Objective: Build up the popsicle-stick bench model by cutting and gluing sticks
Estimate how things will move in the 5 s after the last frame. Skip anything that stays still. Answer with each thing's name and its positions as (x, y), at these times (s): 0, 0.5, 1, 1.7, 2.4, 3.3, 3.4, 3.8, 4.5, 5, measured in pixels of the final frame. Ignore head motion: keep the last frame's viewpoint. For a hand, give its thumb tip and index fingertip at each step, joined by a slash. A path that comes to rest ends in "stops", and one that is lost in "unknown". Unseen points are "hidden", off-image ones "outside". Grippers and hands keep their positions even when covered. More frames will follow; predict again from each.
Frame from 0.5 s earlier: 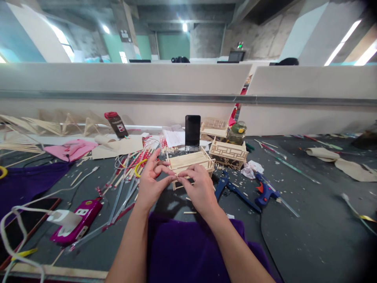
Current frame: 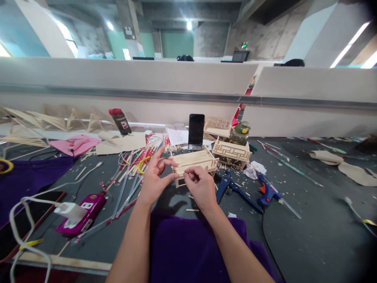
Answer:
left hand: (179, 175)/(164, 146) (168, 177)/(167, 149) (170, 175)/(170, 152) (172, 173)/(175, 160) (172, 173)/(178, 166) (175, 172)/(176, 157) (175, 171)/(176, 157) (175, 170)/(176, 157) (179, 170)/(176, 156) (180, 169)/(176, 154)
right hand: (185, 174)/(184, 174) (180, 173)/(179, 175) (179, 173)/(179, 175) (179, 172)/(178, 175) (178, 172)/(178, 176) (179, 173)/(179, 175) (179, 173)/(179, 175) (182, 172)/(181, 174) (192, 170)/(189, 172) (192, 170)/(189, 171)

